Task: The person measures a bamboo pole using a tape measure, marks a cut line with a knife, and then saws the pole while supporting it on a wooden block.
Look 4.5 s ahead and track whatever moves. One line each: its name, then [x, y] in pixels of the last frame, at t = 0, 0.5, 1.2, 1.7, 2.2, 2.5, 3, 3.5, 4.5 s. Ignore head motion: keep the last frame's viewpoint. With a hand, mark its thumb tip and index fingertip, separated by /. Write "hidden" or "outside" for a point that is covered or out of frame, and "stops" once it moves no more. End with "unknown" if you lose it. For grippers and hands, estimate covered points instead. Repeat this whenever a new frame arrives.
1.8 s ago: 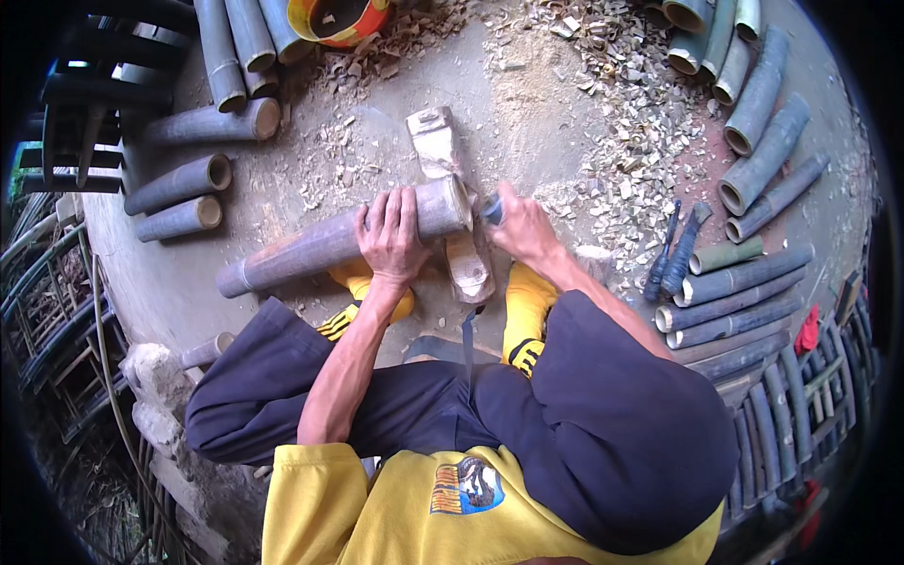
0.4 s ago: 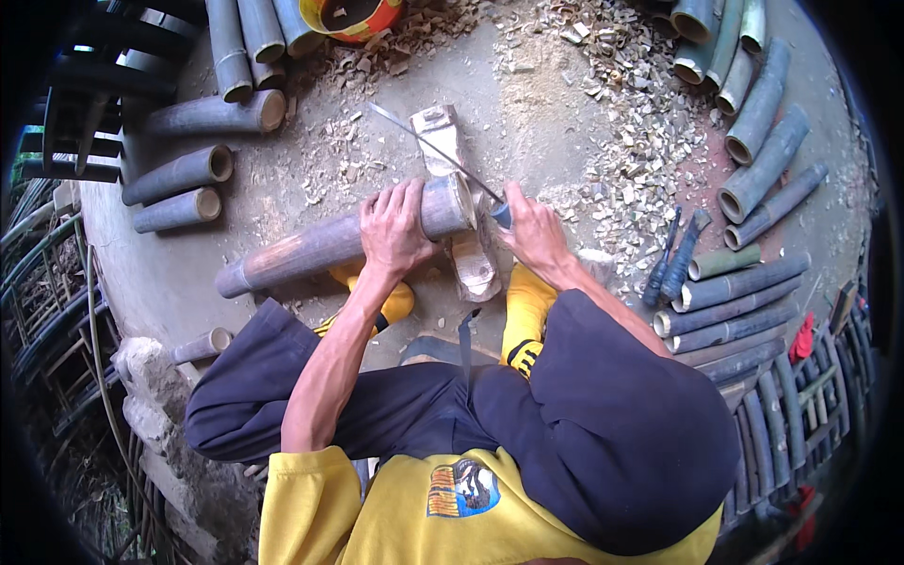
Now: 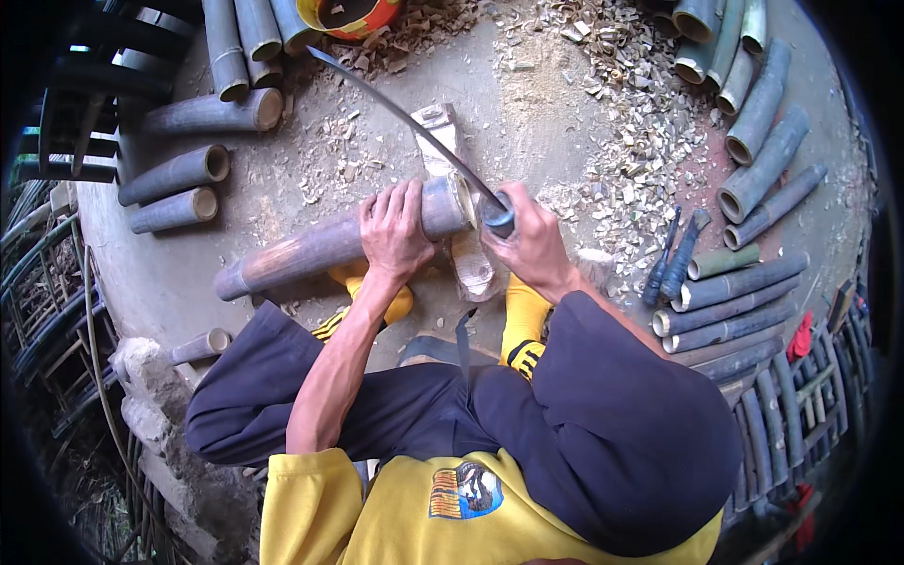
machete with blue handle: [431, 138] [431, 149] [458, 158] [457, 153] [428, 129] [439, 146] [441, 117] [450, 152] [434, 117]
left hand: [434, 228]/[418, 176] [429, 220]/[424, 177] [442, 216]/[423, 178] [432, 220]/[414, 166] [430, 220]/[411, 178] [432, 215]/[414, 177] [442, 211]/[415, 180] [432, 209]/[406, 173] [431, 217]/[417, 179]
right hand: [484, 222]/[501, 195] [493, 208]/[506, 191] [491, 207]/[509, 192] [507, 210]/[516, 194] [487, 215]/[500, 196] [499, 214]/[505, 193] [492, 215]/[507, 193] [511, 206]/[513, 192] [491, 214]/[504, 195]

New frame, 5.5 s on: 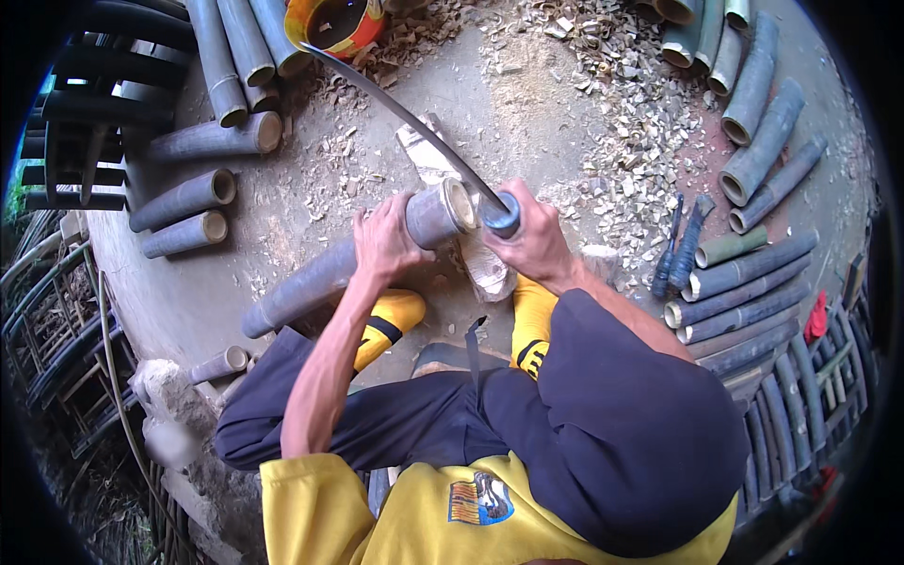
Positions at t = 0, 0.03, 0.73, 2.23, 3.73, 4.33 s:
grey bamboo pole: [357, 254] [358, 255] [359, 259] [364, 260] [329, 273] [212, 309]
machete with blue handle: [428, 136] [429, 134] [425, 125] [443, 123] [535, 109] [573, 129]
left hand: [429, 252]/[412, 193] [431, 249]/[412, 192] [435, 233]/[407, 191] [435, 240]/[406, 195] [440, 247]/[426, 181] [222, 231]/[213, 226]
right hand: [491, 219]/[501, 200] [494, 216]/[503, 197] [490, 211]/[496, 190] [495, 214]/[506, 196] [544, 208]/[556, 193] [580, 236]/[596, 218]

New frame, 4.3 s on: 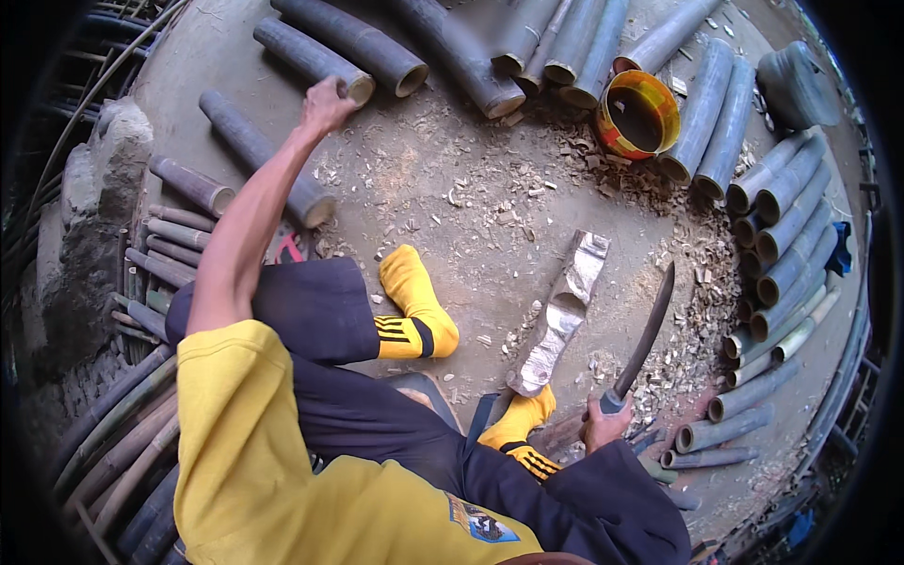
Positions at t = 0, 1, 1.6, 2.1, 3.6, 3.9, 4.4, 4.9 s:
brownish bamboo pole: [353, 40] [469, 136] [583, 72] [462, 247] [461, 252] [457, 252] [464, 254] [457, 259]
machete with blue handle: [650, 336] [661, 326] [669, 351] [651, 348] [612, 289] [593, 284] [586, 297] [574, 293]
left hand: [352, 105]/[347, 90] [474, 140]/[489, 145] [447, 191]/[452, 124] [395, 238]/[434, 190] [509, 320]/[543, 283] stops
right hand: [592, 398]/[610, 395] [601, 379]/[615, 380] [609, 384]/[622, 386] [597, 393]/[615, 393] [570, 368]/[599, 362] [560, 359]/[584, 354] [565, 355]/[585, 352] [557, 356]/[576, 351]

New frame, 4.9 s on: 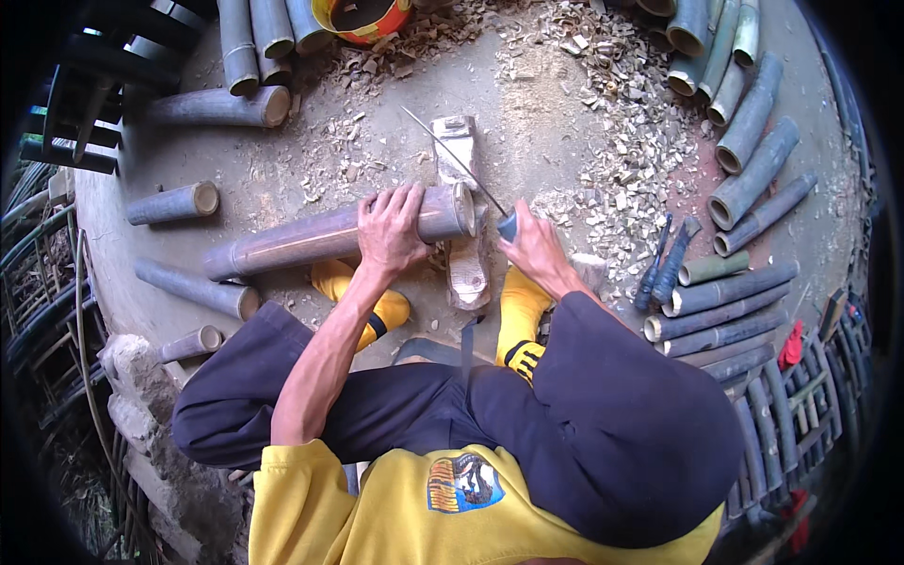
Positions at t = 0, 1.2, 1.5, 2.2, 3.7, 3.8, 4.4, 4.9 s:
machete with blue handle: [460, 168] [449, 136] [464, 160] [446, 165] [441, 143] [456, 125] [458, 168] [454, 128]
left hand: [423, 237]/[421, 182] [419, 220]/[416, 191] [429, 238]/[427, 181] [429, 234]/[424, 182] [429, 224]/[417, 189] stops

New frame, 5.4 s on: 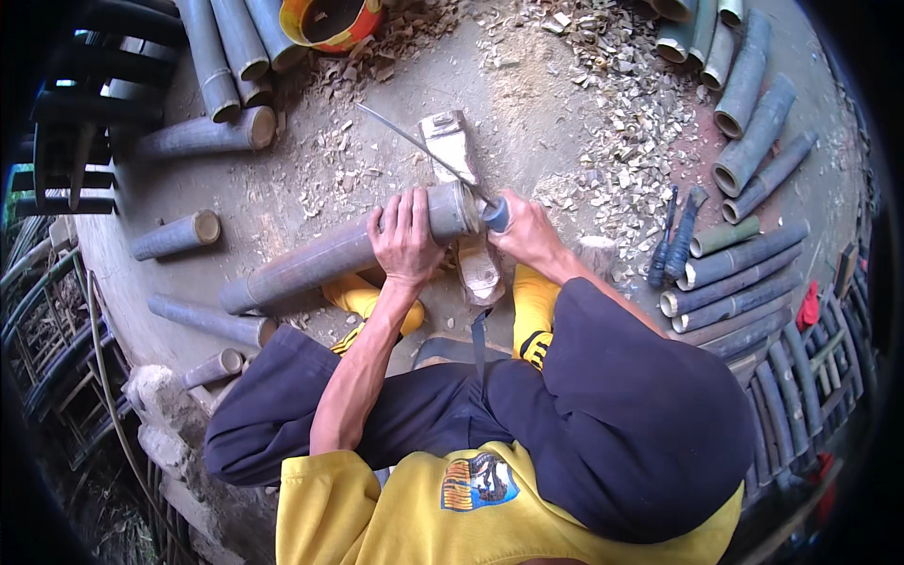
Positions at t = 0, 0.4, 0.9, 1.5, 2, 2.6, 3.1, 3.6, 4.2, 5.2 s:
machete with blue handle: [438, 161] [456, 160] [447, 163] [457, 171] [451, 166] [437, 163] [444, 154] [440, 124] [449, 164] [477, 182]
left hand: [440, 226]/[421, 189] [437, 227]/[418, 189] [431, 245]/[419, 184] [438, 241]/[421, 187] [433, 224]/[417, 185] [440, 224]/[418, 191] [434, 235]/[420, 190] [432, 230]/[423, 184] [428, 228]/[422, 189] [432, 252]/[422, 194]

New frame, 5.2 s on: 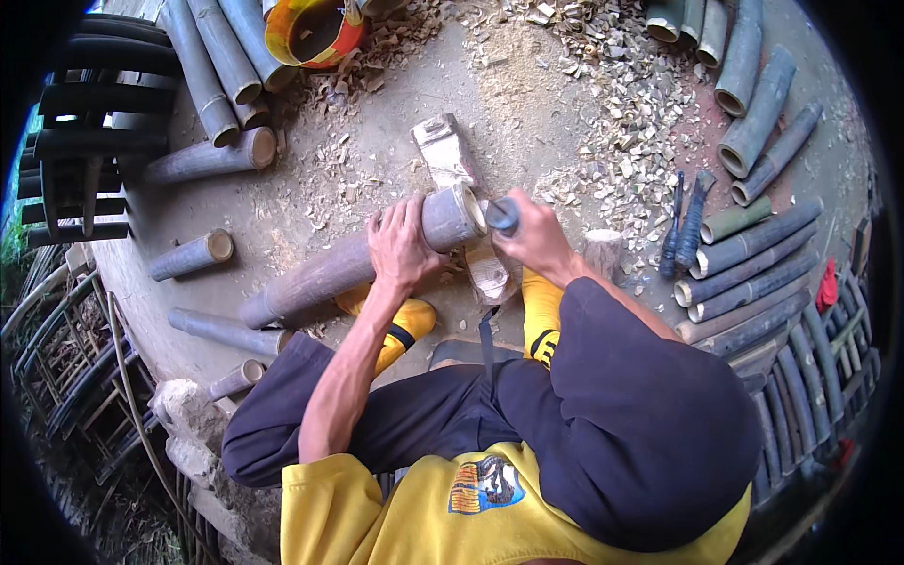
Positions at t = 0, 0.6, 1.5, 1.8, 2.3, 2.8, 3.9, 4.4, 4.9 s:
brownish bamboo pole: [362, 258] [358, 261] [321, 282] [278, 309] [208, 311] stops
machete with blue handle: [469, 186] [444, 126] [559, 101] [601, 97] [586, 119] [661, 129] [650, 129] stops
notched wooden block: [476, 240] [476, 240] [476, 240] [476, 240] [476, 240] [476, 240] [470, 128] [485, 110] [485, 110]
left hand: [437, 257]/[421, 200] [425, 234]/[411, 206] [465, 244]/[456, 172] [380, 294]/[371, 236] [274, 266]/[266, 238] [292, 232]/[300, 197] [400, 173]/[392, 133] [307, 248]/[304, 213] [321, 234]/[309, 216]
right hand: [498, 226]/[504, 208] [495, 239]/[502, 215] [548, 211]/[562, 196] [575, 213]/[591, 209] [569, 199]/[591, 184] [613, 170]/[645, 168] [541, 132]/[523, 89] [596, 256]/[603, 228] [682, 191]/[673, 154]

